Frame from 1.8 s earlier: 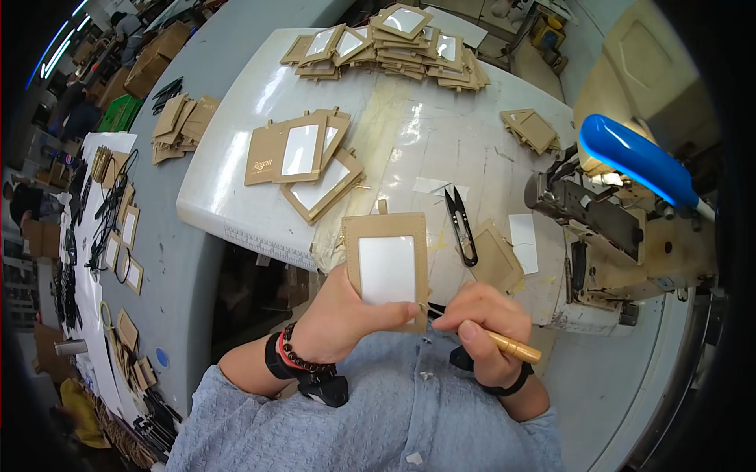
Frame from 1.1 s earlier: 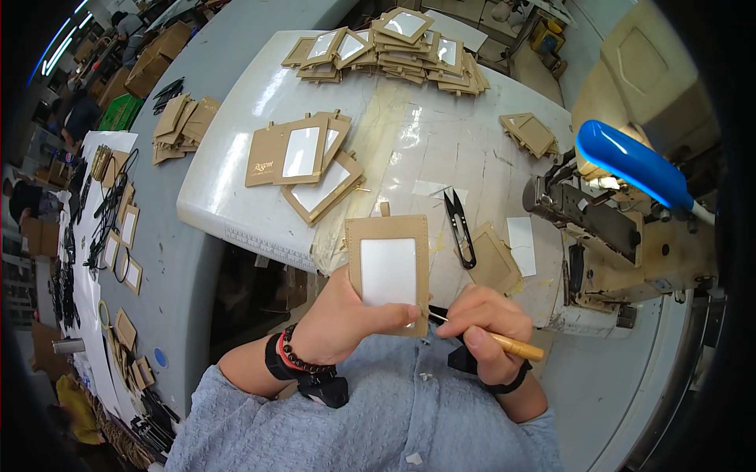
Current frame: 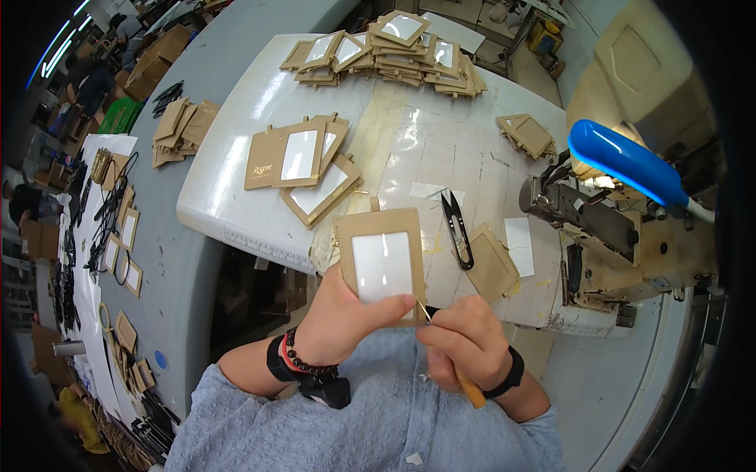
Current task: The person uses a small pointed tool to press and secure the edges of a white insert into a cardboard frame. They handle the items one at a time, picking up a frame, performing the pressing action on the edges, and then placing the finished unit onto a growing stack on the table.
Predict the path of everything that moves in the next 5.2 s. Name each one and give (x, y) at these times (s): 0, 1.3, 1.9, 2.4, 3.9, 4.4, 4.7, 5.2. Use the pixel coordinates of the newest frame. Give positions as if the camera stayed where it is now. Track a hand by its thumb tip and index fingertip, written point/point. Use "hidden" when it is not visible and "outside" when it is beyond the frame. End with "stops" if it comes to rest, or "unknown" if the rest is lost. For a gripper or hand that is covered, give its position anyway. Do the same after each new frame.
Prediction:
tan card frame with white insert: (382, 268) (383, 274) (379, 271) (379, 260) (451, 287) stops
wooden-handled awl: (452, 360) (476, 350) (440, 358) (475, 332) (476, 340) (467, 344) stops
left hand: (408, 306)/(402, 255) (410, 306)/(407, 266) (406, 294)/(400, 248) (411, 284)/(403, 242) (434, 281)/(453, 270) unknown
right hand: (434, 350)/(430, 335) (452, 343)/(441, 337) (424, 342)/(424, 330) (454, 321)/(444, 329) (456, 330)/(450, 311) (447, 327)/(444, 314) stops

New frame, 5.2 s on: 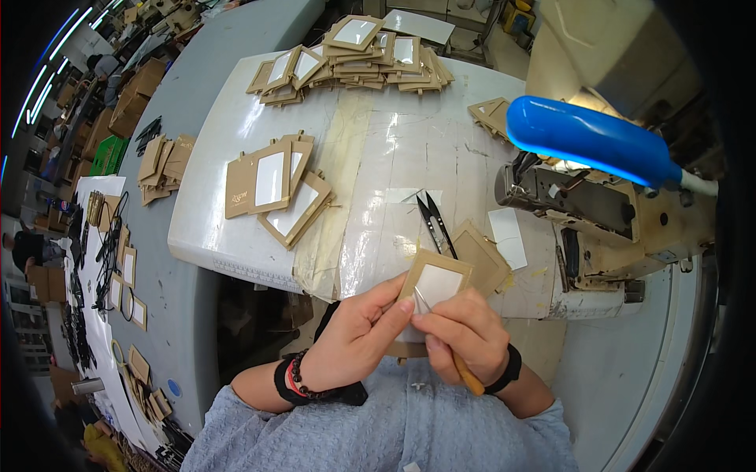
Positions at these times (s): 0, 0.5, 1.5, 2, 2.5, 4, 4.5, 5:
tan card frame with white insert: (429, 301) (427, 305) (429, 302) (434, 301) (429, 305) (421, 295) (420, 293) (417, 287)
wooden-handled awl: (452, 348) (480, 329) (467, 344) (459, 349) (450, 353) (436, 352) (452, 340) (453, 326)
left hand: (410, 305)/(429, 276) (410, 312)/(422, 279) (402, 292)/(426, 279) (410, 299)/(431, 282) (408, 302)/(433, 283) (396, 292)/(419, 275) (396, 292)/(414, 270) (387, 286)/(411, 278)
right hand: (431, 332)/(422, 320) (460, 326)/(440, 319) (446, 327)/(440, 318) (439, 336)/(435, 324) (433, 337)/(429, 326) (419, 329)/(413, 322) (432, 323)/(420, 319) (430, 311)/(426, 302)

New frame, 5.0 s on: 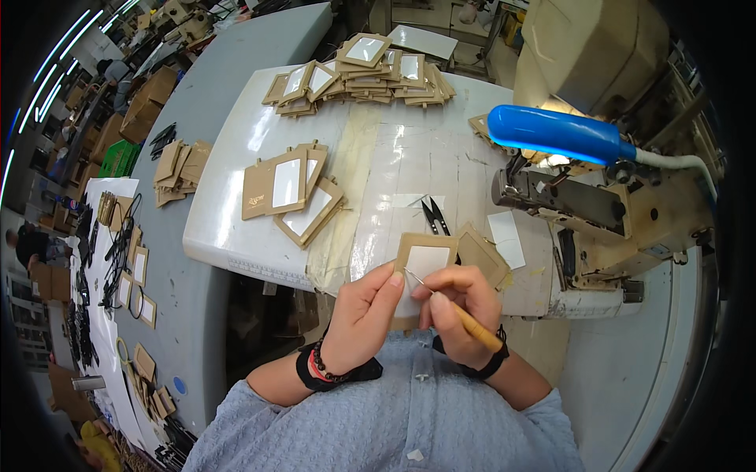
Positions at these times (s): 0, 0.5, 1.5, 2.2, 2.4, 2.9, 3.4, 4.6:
tan card frame with white insert: (423, 280) (425, 301) (418, 292) (423, 285) (424, 284) (425, 293) (428, 287) (426, 296)
wooden-handled awl: (456, 313) (457, 318) (438, 321) (437, 330) (438, 330) (470, 302) (435, 331) (460, 326)
left hand: (396, 278)/(417, 273) (399, 285)/(420, 280) (390, 277)/(409, 278) (397, 280)/(417, 275) (398, 279)/(419, 271) (403, 289)/(417, 290) (402, 286)/(416, 287) (400, 287)/(425, 281)
right hand: (435, 300)/(431, 291) (436, 308)/(444, 302) (420, 309)/(430, 300) (422, 315)/(425, 297) (422, 314)/(426, 296) (453, 298)/(443, 301) (427, 311)/(427, 302) (439, 313)/(438, 297)

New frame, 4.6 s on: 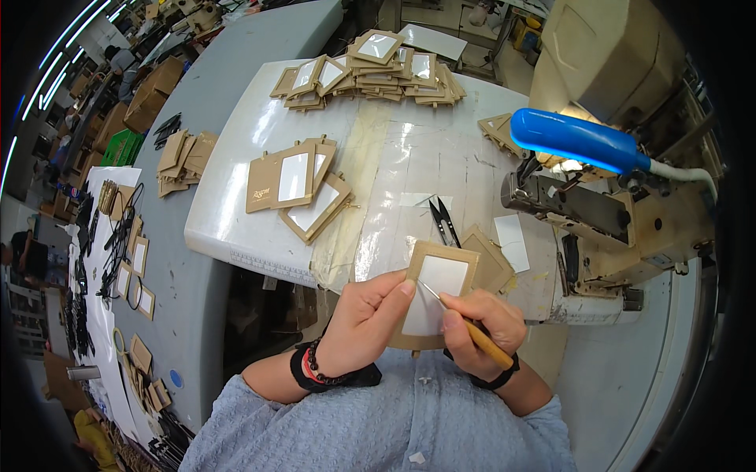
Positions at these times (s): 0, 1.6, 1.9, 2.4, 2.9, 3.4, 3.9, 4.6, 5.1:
tan card frame with white insert: (433, 296) (433, 306) (430, 301) (429, 307) (433, 307) (433, 303) (432, 295) (452, 309) (451, 314)
wooden-handled awl: (467, 327) (483, 287) (470, 336) (463, 338) (457, 345) (481, 294) (525, 311) (506, 291) (506, 299)
left hand: (407, 286)/(431, 281) (415, 303)/(427, 292) (404, 283)/(426, 283) (407, 294)/(425, 294) (408, 293)/(426, 289) (412, 303)/(425, 294) (404, 284)/(427, 283) (418, 296)/(434, 300) (420, 303)/(429, 309)
right hand: (446, 314)/(446, 298) (466, 283)/(463, 298) (448, 320)/(450, 308) (443, 327)/(442, 310) (437, 327)/(439, 312) (467, 287)/(457, 306) (523, 285)/(500, 244) (471, 281)/(462, 275) (468, 288)/(462, 278)

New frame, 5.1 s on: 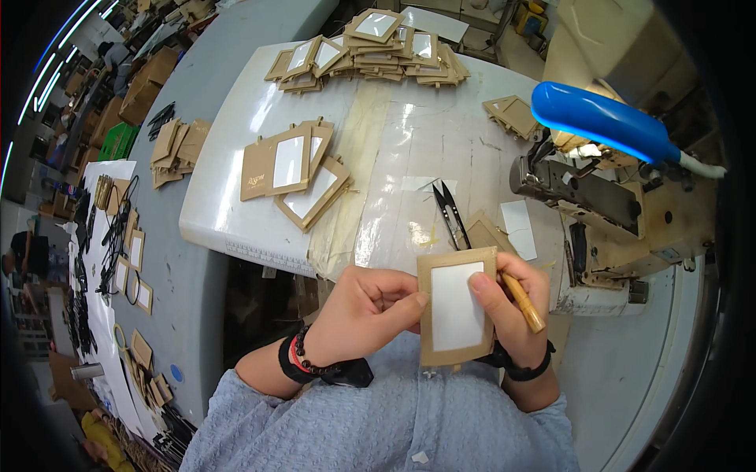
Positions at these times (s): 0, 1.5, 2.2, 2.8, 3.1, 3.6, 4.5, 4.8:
tan card frame with white insert: (457, 307) (449, 273) (432, 264) (432, 298) (437, 345) (448, 369) (483, 290) (491, 270)
wooden-handled awl: (515, 291) (464, 353) (471, 275) (479, 279) (485, 300) (496, 358) (504, 352) (509, 330)
left hand: (423, 296)/(433, 301) (409, 281)/(426, 297) (408, 257)/(421, 256) (407, 274)/(418, 276) (417, 320)/(424, 324) (433, 351)/(446, 340) (455, 284)/(478, 260) (467, 267)/(487, 241)
right hand: (475, 279)/(469, 268) (442, 338)/(431, 321) (447, 267)/(427, 273) (464, 277)/(460, 271) (467, 298)/(456, 297) (481, 363)/(483, 347) (485, 330)/(491, 323) (488, 304)/(493, 295)

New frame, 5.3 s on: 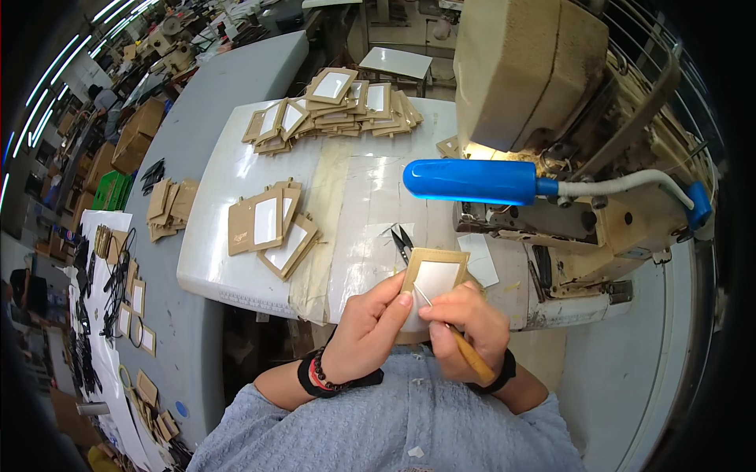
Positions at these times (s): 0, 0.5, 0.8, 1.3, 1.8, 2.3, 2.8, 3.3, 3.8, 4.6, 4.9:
tan card frame with white insert: (430, 293) (425, 288) (428, 286) (416, 307) (417, 296) (426, 314) (433, 316) (432, 323) (428, 326) (425, 314) (394, 270)
wooden-handled awl: (457, 339) (447, 328) (424, 338) (467, 312) (477, 306) (476, 298) (483, 300) (485, 309) (483, 313) (468, 287) (477, 283)
left hand: (410, 296)/(424, 270) (402, 290)/(419, 273) (403, 294)/(422, 275) (397, 299)/(417, 290) (390, 282)/(412, 279) (392, 299)/(401, 302) (400, 306)/(410, 300) (398, 316)/(396, 317) (401, 309)/(398, 318) (378, 277)/(399, 306) (333, 272)/(368, 283)
right hand: (439, 321)/(432, 313) (430, 315)/(422, 304) (414, 322)/(408, 313) (447, 305)/(431, 312) (453, 283)/(442, 281) (443, 286)/(429, 291) (450, 288)/(433, 289) (448, 298)/(436, 297) (446, 302)/(436, 303) (434, 285)/(422, 283) (447, 276)/(434, 265)

